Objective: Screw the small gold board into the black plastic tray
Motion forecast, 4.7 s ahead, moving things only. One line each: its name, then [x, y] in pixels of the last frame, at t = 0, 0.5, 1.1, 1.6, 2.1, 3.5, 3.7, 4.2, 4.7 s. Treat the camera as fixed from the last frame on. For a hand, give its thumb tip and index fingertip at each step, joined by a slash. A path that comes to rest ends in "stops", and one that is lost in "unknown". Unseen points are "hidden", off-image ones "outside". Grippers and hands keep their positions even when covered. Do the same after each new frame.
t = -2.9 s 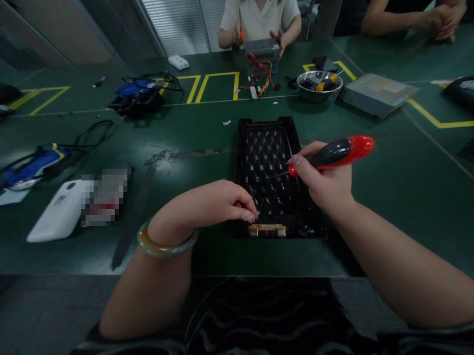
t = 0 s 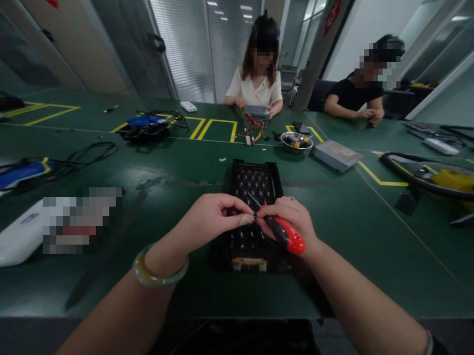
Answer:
red and black screwdriver: [278, 230] [279, 226] [273, 237] [279, 224] [280, 224] [302, 189] [309, 193] [283, 224] [280, 221]
tiny dark screw: [255, 216] [256, 215] [247, 227] hidden hidden [233, 252] stops
left hand: [253, 218]/[252, 216] [253, 216]/[252, 212] [245, 229]/[241, 226] [231, 248]/[231, 253] [232, 247]/[229, 252] [233, 251]/[235, 251] [231, 248]/[236, 253] [232, 246]/[234, 254] [233, 251]/[232, 256]
right hand: [259, 222]/[259, 217] [259, 220]/[259, 215] [254, 233]/[252, 222] [261, 221]/[260, 214] [262, 221]/[260, 214] [288, 191]/[291, 179] [300, 195]/[292, 189] [270, 242]/[264, 233] [260, 243]/[259, 225]

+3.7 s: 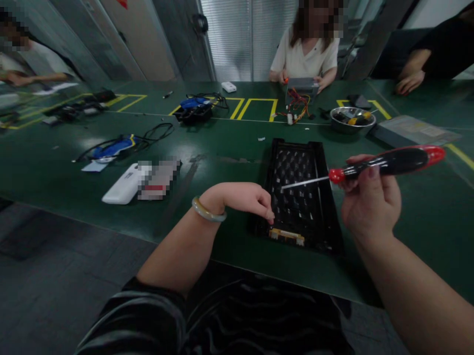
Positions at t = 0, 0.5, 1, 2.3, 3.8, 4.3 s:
red and black screwdriver: [378, 168] [343, 195] [336, 194] [334, 187] [355, 169] [356, 167]
left hand: [272, 219]/[274, 225] [272, 217]/[273, 225] [274, 221]/[271, 226] [274, 221]/[269, 226] [302, 222]/[301, 222] [307, 232]/[305, 233]
right hand: [363, 171]/[352, 164] [324, 210]/[315, 204] [310, 213]/[308, 197] [311, 207]/[309, 176] [331, 175]/[343, 169] [330, 175]/[343, 170]

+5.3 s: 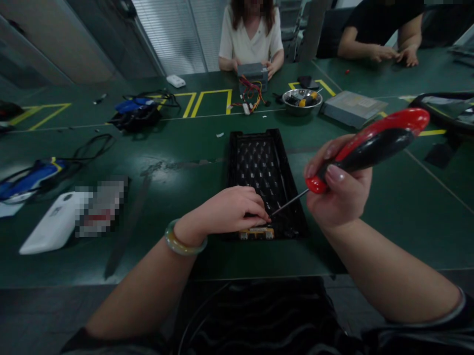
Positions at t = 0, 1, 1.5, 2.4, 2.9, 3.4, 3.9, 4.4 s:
red and black screwdriver: [359, 155] [295, 167] [310, 159] [313, 152] [317, 150] [311, 152] stops
left hand: [266, 222]/[271, 223] [268, 226]/[269, 224] [268, 226]/[269, 224] [241, 212]/[238, 214] [244, 204]/[243, 211] [253, 200]/[256, 198] [273, 214]/[274, 216] [279, 223]/[278, 226]
right hand: [324, 169]/[331, 157] [277, 200]/[274, 170] [290, 170]/[296, 164] [304, 142]/[307, 146] [307, 141]/[309, 145] [302, 142]/[306, 145] [300, 144]/[304, 146] [298, 146]/[303, 147]

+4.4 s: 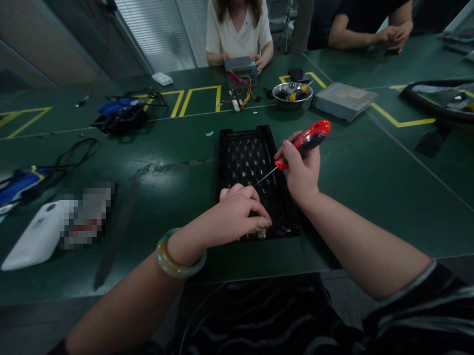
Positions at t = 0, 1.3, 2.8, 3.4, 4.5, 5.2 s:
red and black screwdriver: [299, 148] [314, 147] [311, 173] [294, 166] [297, 168] [294, 172]
right hand: [284, 143]/[290, 144] [294, 141]/[301, 140] [282, 180]/[292, 171] [270, 182]/[272, 162] [287, 179]/[282, 161] [289, 190]/[274, 157]

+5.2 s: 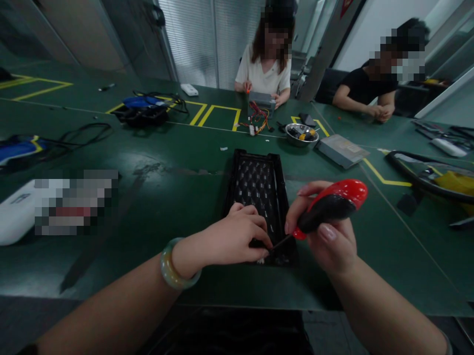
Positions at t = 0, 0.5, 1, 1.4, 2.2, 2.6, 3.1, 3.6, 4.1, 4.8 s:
red and black screwdriver: [321, 213] [315, 215] [312, 209] [308, 210] [309, 211] [330, 195] [312, 183] [265, 202] [261, 209] [262, 209]
left hand: [271, 255]/[270, 253] [272, 258]/[272, 254] [271, 259]/[271, 254] [270, 259]/[272, 254] [270, 259]/[272, 254] [269, 258]/[273, 255] [269, 260]/[274, 254] [268, 244]/[271, 238] [241, 193]/[244, 192] [234, 186]/[230, 170]
right hand: [316, 228]/[303, 196] [305, 224]/[309, 195] [300, 220]/[304, 195] [315, 225]/[291, 200] [321, 227]/[290, 208] [338, 197]/[319, 189] [302, 185]/[307, 173] [270, 205]/[256, 196] [268, 205]/[251, 206] [281, 194]/[288, 177]

